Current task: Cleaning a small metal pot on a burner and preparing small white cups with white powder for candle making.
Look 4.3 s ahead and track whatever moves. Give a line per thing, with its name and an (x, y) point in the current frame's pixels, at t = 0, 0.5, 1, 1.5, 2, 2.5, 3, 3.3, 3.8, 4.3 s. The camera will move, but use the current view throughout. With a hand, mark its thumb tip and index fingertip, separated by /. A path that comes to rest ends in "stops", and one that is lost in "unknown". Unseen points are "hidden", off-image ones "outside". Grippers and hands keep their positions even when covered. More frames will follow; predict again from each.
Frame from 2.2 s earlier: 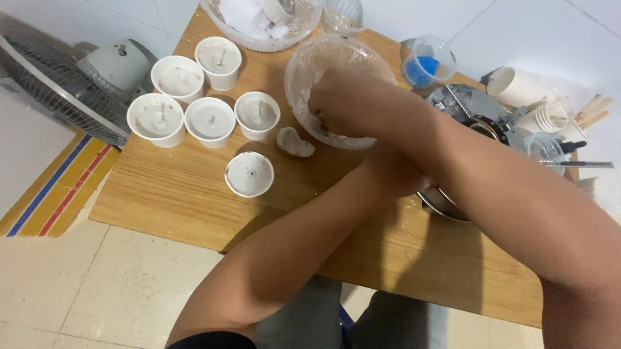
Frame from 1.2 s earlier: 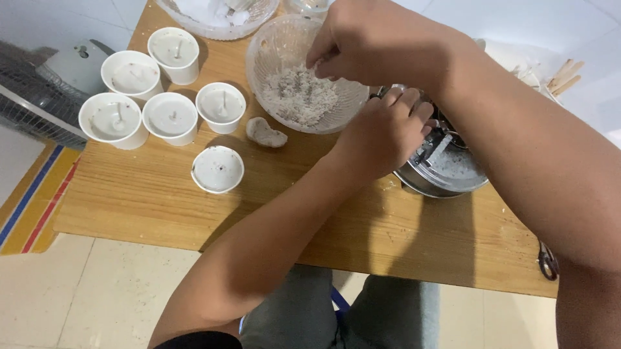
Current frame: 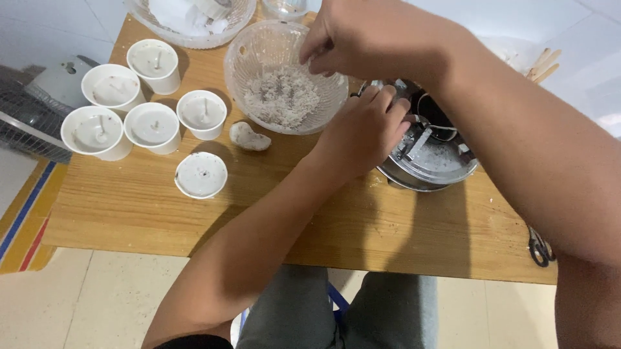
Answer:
right hand: (318, 69)/(344, 62) (440, 36)/(434, 34) (467, 96)/(454, 85) (471, 91)/(458, 81) (472, 89)/(462, 82) (471, 91)/(463, 87) (470, 93)/(468, 85) (474, 93)/(468, 87) (473, 90)/(463, 91) (471, 92)/(461, 86)

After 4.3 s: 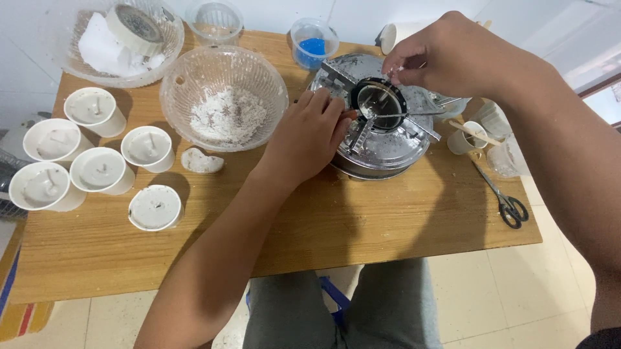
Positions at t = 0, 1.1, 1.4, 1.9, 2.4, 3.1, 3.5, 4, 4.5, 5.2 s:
left hand: (351, 118)/(339, 114) (349, 119)/(340, 113) (350, 118)/(341, 114) (351, 118)/(340, 114) (350, 117)/(338, 116) (330, 117)/(332, 111) (333, 114)/(334, 106) (336, 115)/(337, 105) (335, 118)/(334, 106) (340, 113)/(339, 98)
right hand: (397, 79)/(387, 76) (399, 76)/(388, 74) (399, 75)/(388, 70) (400, 81)/(385, 78) (301, 77)/(309, 79) (248, 106)/(242, 117) (240, 126)/(233, 120) (222, 134)/(215, 118) (248, 137)/(212, 109) (238, 123)/(210, 111)

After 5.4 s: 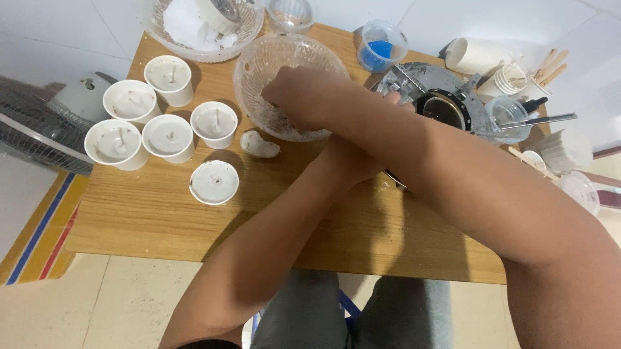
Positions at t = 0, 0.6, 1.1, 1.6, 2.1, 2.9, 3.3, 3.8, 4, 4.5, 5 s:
left hand: (406, 124)/(407, 108) (406, 125)/(409, 107) (403, 129)/(383, 139) (406, 127)/(384, 137) (414, 128)/(400, 121) (420, 128)/(405, 123) stops
right hand: (302, 111)/(284, 106) (298, 101)/(296, 115) (309, 81)/(295, 95) (314, 87)/(301, 97) (370, 74)/(376, 72) (481, 97)/(468, 91) (482, 98)/(469, 91) (485, 99)/(469, 95) (484, 99)/(468, 96) (481, 100)/(467, 97) (479, 100)/(467, 97)

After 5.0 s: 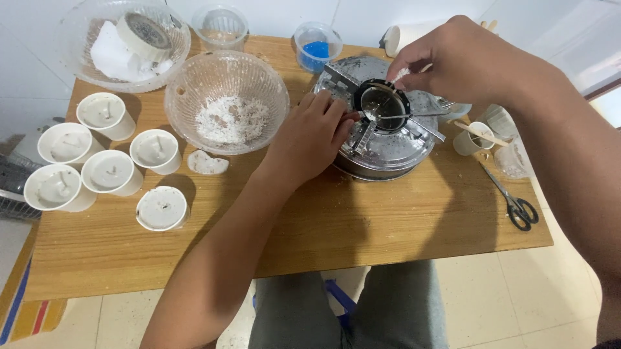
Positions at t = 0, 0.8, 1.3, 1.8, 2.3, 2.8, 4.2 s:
right hand: (402, 84)/(391, 83) (400, 86)/(387, 89) (402, 87)/(390, 90) (397, 91)/(392, 91) (398, 88)/(386, 89) (400, 88)/(389, 91) (392, 92)/(382, 83)

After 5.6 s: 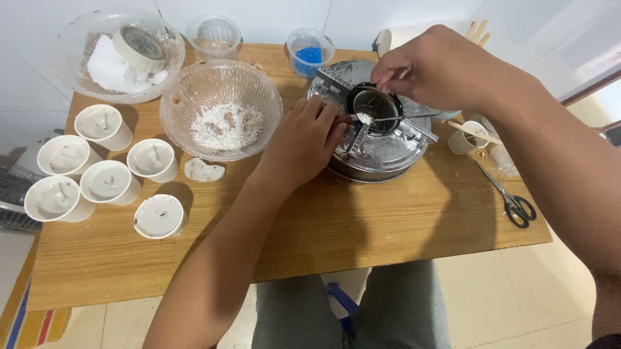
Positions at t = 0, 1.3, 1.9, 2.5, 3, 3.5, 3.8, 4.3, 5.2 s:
right hand: (386, 86)/(377, 86) (384, 90)/(375, 90) (388, 86)/(376, 86) (387, 84)/(378, 86) (390, 86)/(376, 86) (375, 91)/(376, 95) (388, 92)/(374, 95) (382, 89)/(364, 85) (456, 74)/(464, 98)

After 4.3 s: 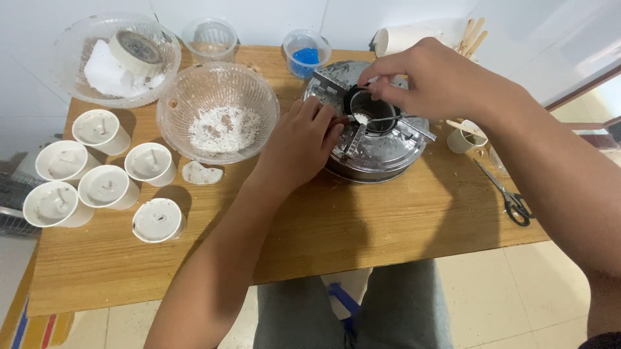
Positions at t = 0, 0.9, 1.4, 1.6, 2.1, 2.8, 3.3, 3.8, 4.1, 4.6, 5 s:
metal spoon: (398, 117) (398, 117) (406, 113) (416, 103) (412, 106) (413, 102) (414, 112) (413, 112) (416, 101) stops
small metal pot with red-brown handle: (370, 110) (380, 105) (387, 102) (385, 105) (387, 104) stops
left hand: (339, 127)/(331, 121) (346, 125)/(341, 118) (352, 123)/(350, 111) (350, 126)/(348, 113) (352, 125)/(348, 114) (353, 123)/(352, 113) stops
right hand: (378, 89)/(360, 85) (453, 73)/(461, 96) (424, 107)/(430, 118) (429, 101)/(435, 108) (434, 101)/(440, 110) (434, 98)/(438, 107) (442, 99)/(451, 125) (437, 99)/(443, 126) (456, 92)/(451, 122) (464, 92)/(454, 121) (461, 93)/(457, 122)

